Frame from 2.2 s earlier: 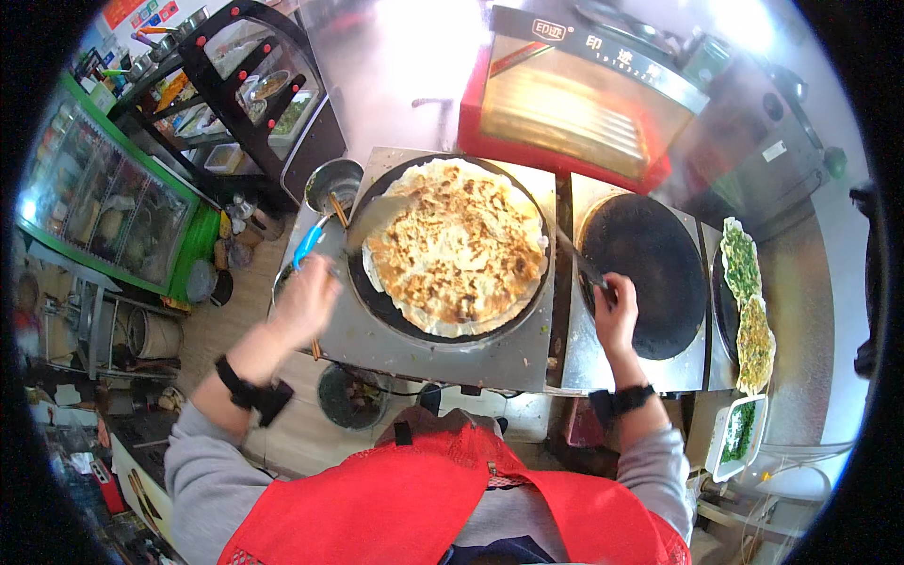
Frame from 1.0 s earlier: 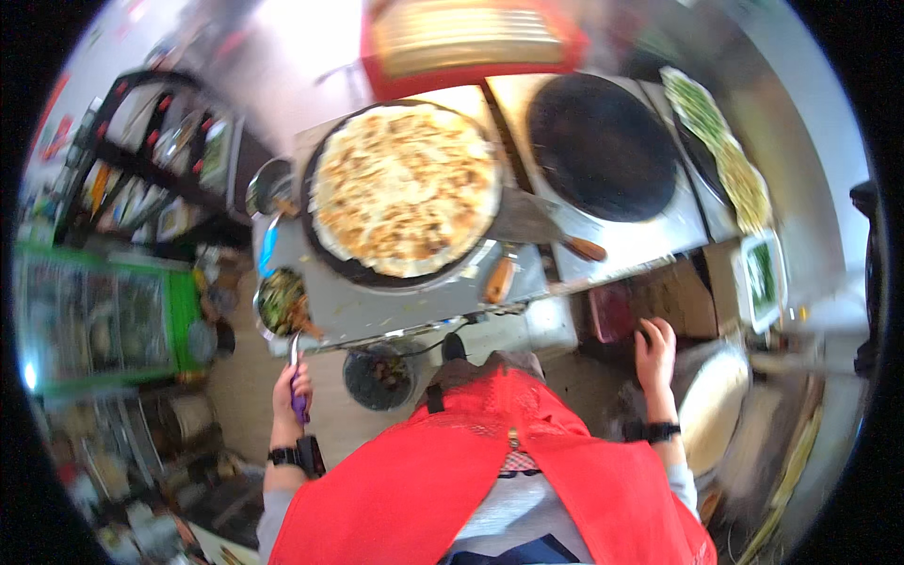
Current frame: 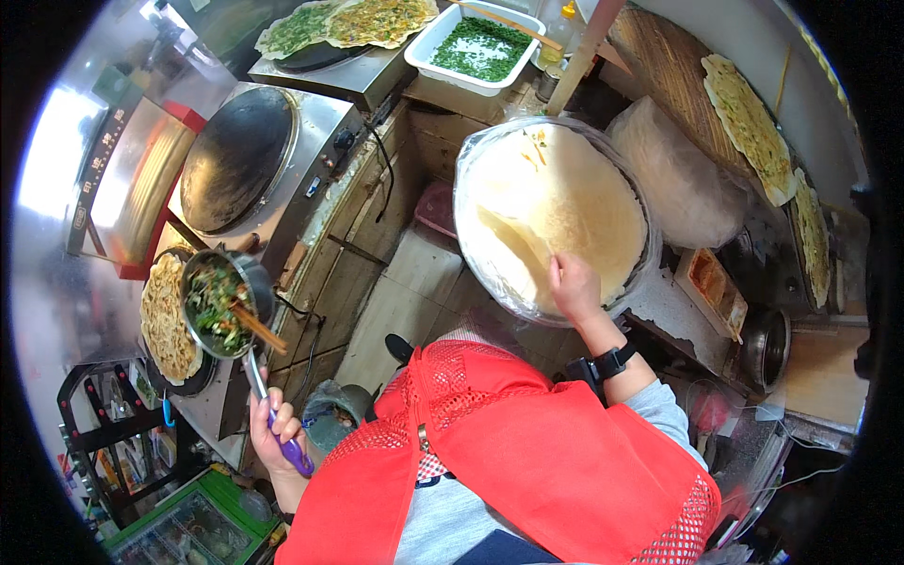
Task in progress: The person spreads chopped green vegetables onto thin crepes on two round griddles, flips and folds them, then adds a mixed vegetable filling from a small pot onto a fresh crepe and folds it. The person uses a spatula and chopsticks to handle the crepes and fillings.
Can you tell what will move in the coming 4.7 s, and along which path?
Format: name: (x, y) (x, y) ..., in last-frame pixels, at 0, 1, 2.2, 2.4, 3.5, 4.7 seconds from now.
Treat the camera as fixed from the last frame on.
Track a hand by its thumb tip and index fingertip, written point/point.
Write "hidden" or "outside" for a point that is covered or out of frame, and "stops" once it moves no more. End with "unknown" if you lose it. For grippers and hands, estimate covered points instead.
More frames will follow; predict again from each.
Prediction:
small steel pot with purple handle: (227, 307) (263, 301) (156, 248) (165, 209) (176, 139) (184, 149)
pair of wooden chopsticks: (257, 326) (302, 319) (139, 244) (142, 209) (156, 123) (178, 113)
plain thin crepe: (561, 215) (565, 194) (222, 162) (199, 161) stops
mixed vegetable filling: (220, 305) (261, 300) (166, 248) (170, 210) (179, 140) (185, 153)
left hand: (260, 401)/(259, 371) (299, 399)/(296, 369) (200, 310)/(199, 293) (204, 264)/(205, 249) (207, 187)/(211, 178) (216, 195)/(220, 180)
right hand: (550, 262)/(553, 262) (592, 164)/(594, 163) (264, 201)/(252, 198) (244, 211)/(220, 206) (204, 119)/(205, 119) (222, 132)/(219, 131)

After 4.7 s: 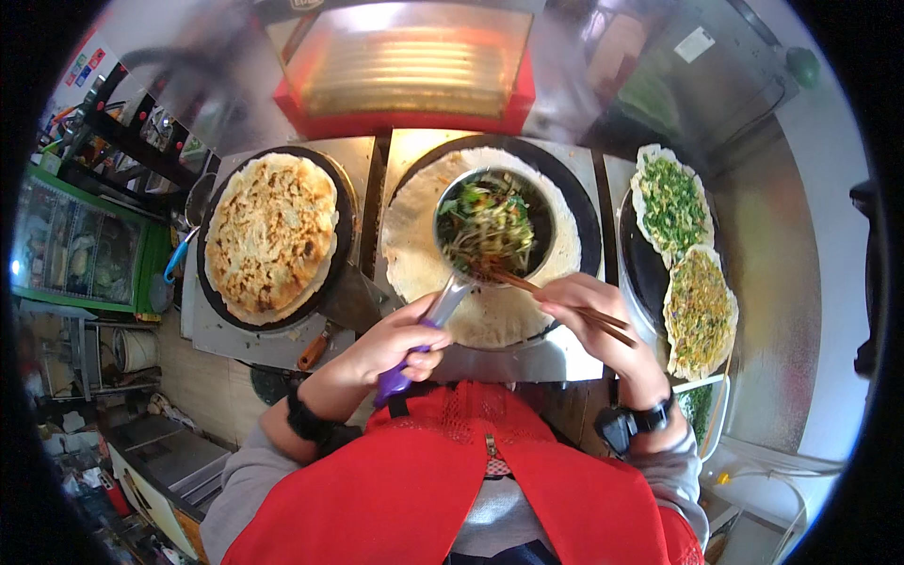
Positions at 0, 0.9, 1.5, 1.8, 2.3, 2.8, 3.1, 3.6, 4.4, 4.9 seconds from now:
pair of wooden chopsticks: (562, 301) (555, 277) (580, 313) (559, 279) (566, 270) (579, 317) (557, 281) (569, 270) (570, 255) (571, 269)
mixed vegetable filling: (487, 226) (500, 212) (491, 224) (504, 215) (496, 218) (484, 222) (500, 212) (494, 214) (473, 227) (488, 229)
right hand: (538, 290)/(537, 279) (543, 289)/(534, 278) (547, 292)/(538, 287) (550, 280)/(543, 270) (552, 286)/(539, 276) (548, 292)/(537, 285) (545, 281)/(537, 270) (540, 286)/(534, 278) (570, 234)/(562, 246) (552, 237)/(545, 248)

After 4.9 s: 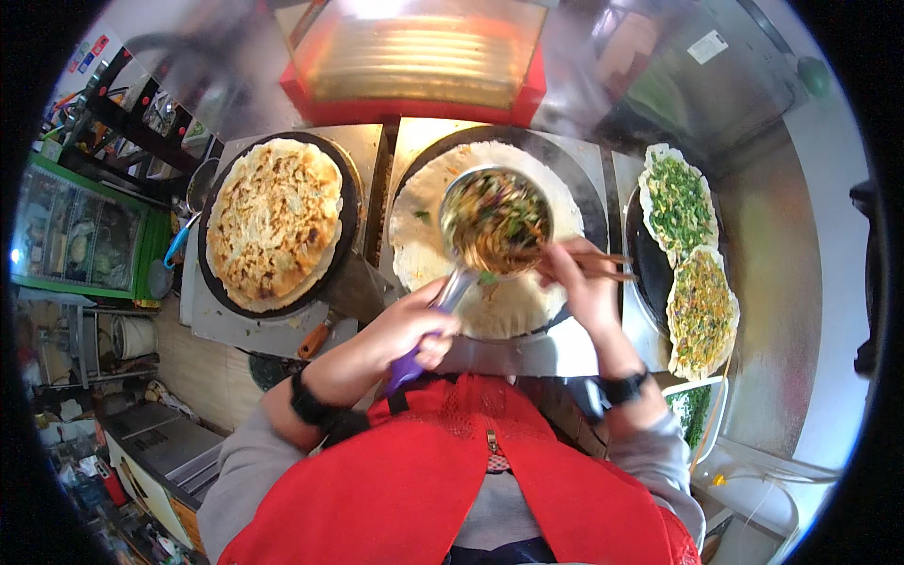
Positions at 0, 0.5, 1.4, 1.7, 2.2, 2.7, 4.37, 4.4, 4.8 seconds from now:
small steel pot with purple handle: (494, 223) (496, 225) (498, 220) (510, 213) (519, 212) (500, 219) (518, 213) (509, 214) (529, 247)
pair of wooden chopsticks: (579, 264) (615, 231) (583, 181) (580, 258) (581, 249) (588, 247) (571, 235) (596, 246) (522, 198)
mixed vegetable filling: (497, 220) (495, 222) (498, 219) (496, 211) (510, 207) (500, 216) (512, 212) (509, 211) (525, 248)
right hand: (562, 231)/(554, 242) (568, 212)/(565, 227) (557, 175)/(562, 188) (590, 241)/(580, 249) (562, 230)/(559, 241) (567, 223)/(565, 235) (551, 267)/(549, 260) (552, 262)/(551, 255) (528, 205)/(531, 204)

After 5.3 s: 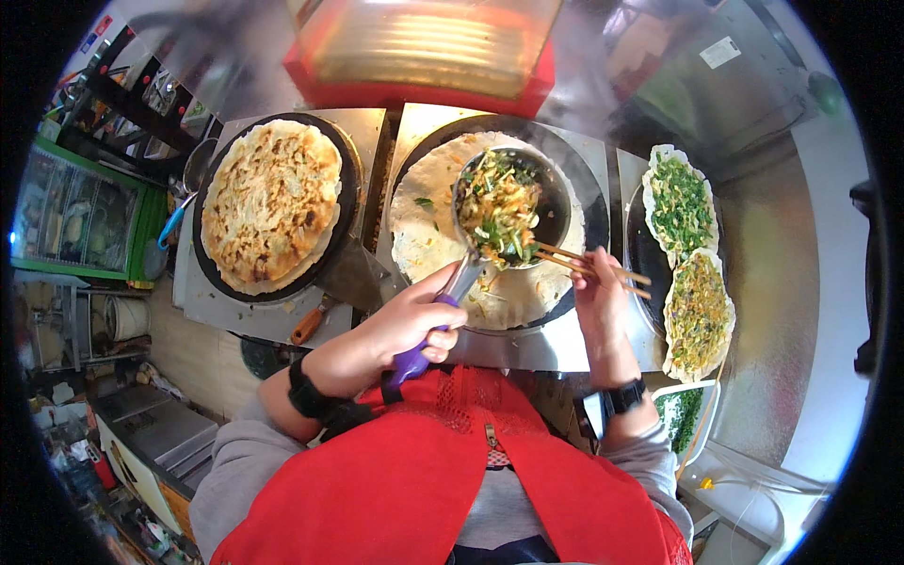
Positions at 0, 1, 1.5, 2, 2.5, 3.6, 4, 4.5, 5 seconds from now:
small steel pot with purple handle: (511, 210) (504, 222) (528, 228) (497, 214) (503, 219) (506, 196) (496, 217) (517, 215) (505, 202)
pair of wooden chopsticks: (589, 268) (630, 235) (592, 211) (586, 228) (589, 260) (577, 249) (580, 254) (526, 250) (575, 253)
mixed vegetable filling: (501, 208) (500, 220) (524, 229) (491, 210) (499, 216) (492, 189) (492, 212) (512, 197) (489, 196)
left hand: (463, 321)/(472, 266) (457, 328)/(475, 271) (455, 330)/(472, 277) (444, 321)/(456, 266) (472, 326)/(484, 272) (467, 313)/(477, 257) (468, 323)/(479, 269) (460, 330)/(473, 271) (462, 318)/(473, 262)
right hand: (602, 248)/(591, 254) (584, 214)/(583, 224) (575, 213)/(575, 219) (576, 203)/(575, 217) (582, 228)/(574, 240) (588, 232)/(582, 241) (569, 223)/(564, 236) (511, 235)/(504, 226) (591, 235)/(584, 245)

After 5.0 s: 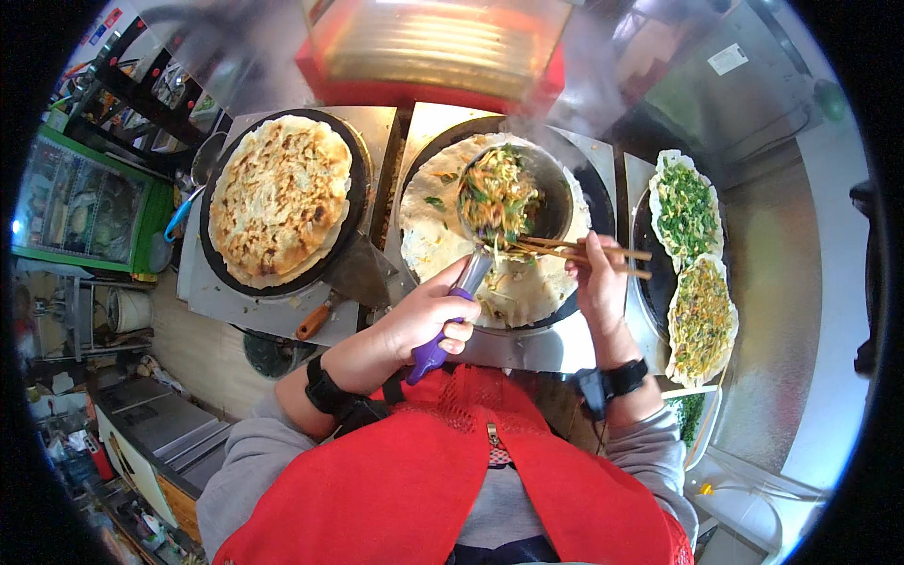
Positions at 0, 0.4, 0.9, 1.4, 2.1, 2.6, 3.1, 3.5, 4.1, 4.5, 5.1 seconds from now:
small steel pot with purple handle: (514, 202) (516, 215) (526, 217) (504, 202) (527, 215) (533, 243) (508, 196) (526, 212) (509, 188) (525, 203) (522, 215)
pair of wooden chopsticks: (582, 254) (597, 257) (595, 218) (604, 194) (612, 238) (541, 200) (579, 247) (600, 229) (584, 238) (587, 254) (581, 223)
mixed vegetable filling: (499, 195) (505, 209) (525, 216) (500, 206) (523, 209) (527, 247) (496, 188) (523, 209) (494, 186) (522, 195) (515, 211)
left hand: (470, 315)/(481, 261) (483, 317)/(496, 263) (470, 316)/(485, 261) (459, 307)/(474, 250) (475, 320)/(491, 262) (476, 329)/(494, 274) (470, 313)/(481, 254) (471, 317)/(485, 260) (462, 301)/(470, 243) (480, 315)/(496, 256) (456, 321)/(471, 263)
right hand: (599, 237)/(590, 247) (585, 225)/(580, 236) (575, 208)/(574, 220) (586, 179)/(588, 193) (573, 224)/(571, 236) (530, 206)/(532, 200) (606, 232)/(595, 239) (573, 220)/(571, 226) (591, 216)/(585, 225) (567, 227)/(564, 236) (566, 216)/(565, 229)

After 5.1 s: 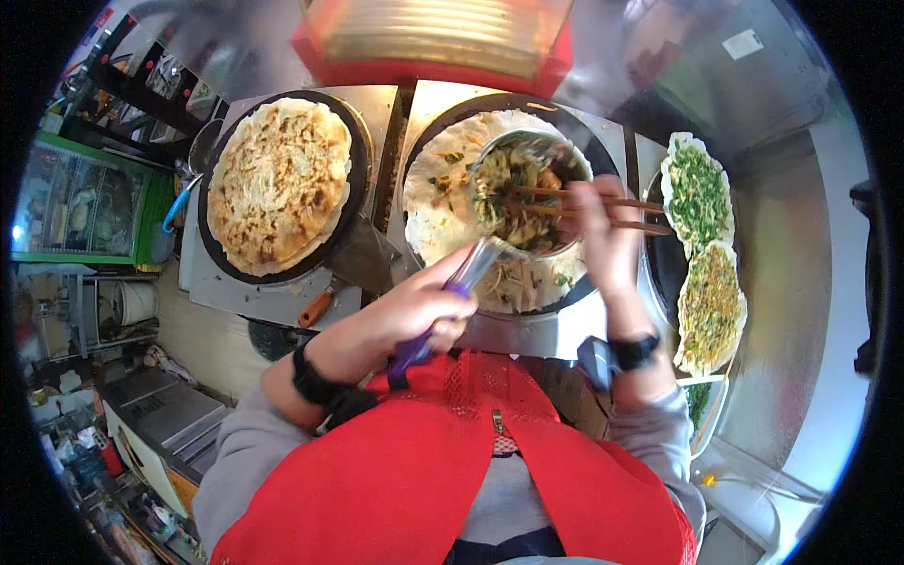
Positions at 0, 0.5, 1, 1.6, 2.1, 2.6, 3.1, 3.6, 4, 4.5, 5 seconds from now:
small steel pot with purple handle: (531, 198) (530, 192) (518, 189) (518, 188) (538, 190) (528, 192) (505, 136) (517, 152) (514, 166) (532, 171) (505, 134)
pair of wooden chopsticks: (593, 208) (603, 231) (609, 260) (589, 244) (603, 236) (617, 231) (558, 232) (601, 98) (495, 282) (630, 252) (642, 197)
mixed vegetable filling: (524, 194) (545, 190) (532, 190) (500, 194) (530, 195) (518, 186) (512, 125) (538, 157) (558, 254) stops
left hand: (462, 310)/(477, 248) (460, 311)/(476, 248) (461, 312)/(473, 249) (468, 309)/(474, 245) (479, 306)/(490, 243) (471, 313)/(494, 249) (473, 282)/(457, 208) (474, 285)/(468, 218) (402, 242)/(439, 199) (465, 292)/(466, 242) (453, 293)/(438, 213)
right hand: (578, 199)/(576, 214) (577, 217)/(578, 229) (565, 233)/(567, 229) (606, 228)/(598, 239) (583, 211)/(579, 225) (590, 199)/(592, 217) (598, 231)/(583, 232) (579, 91)/(579, 90) (490, 273)/(490, 262) (623, 230)/(609, 238) (617, 183)/(617, 187)

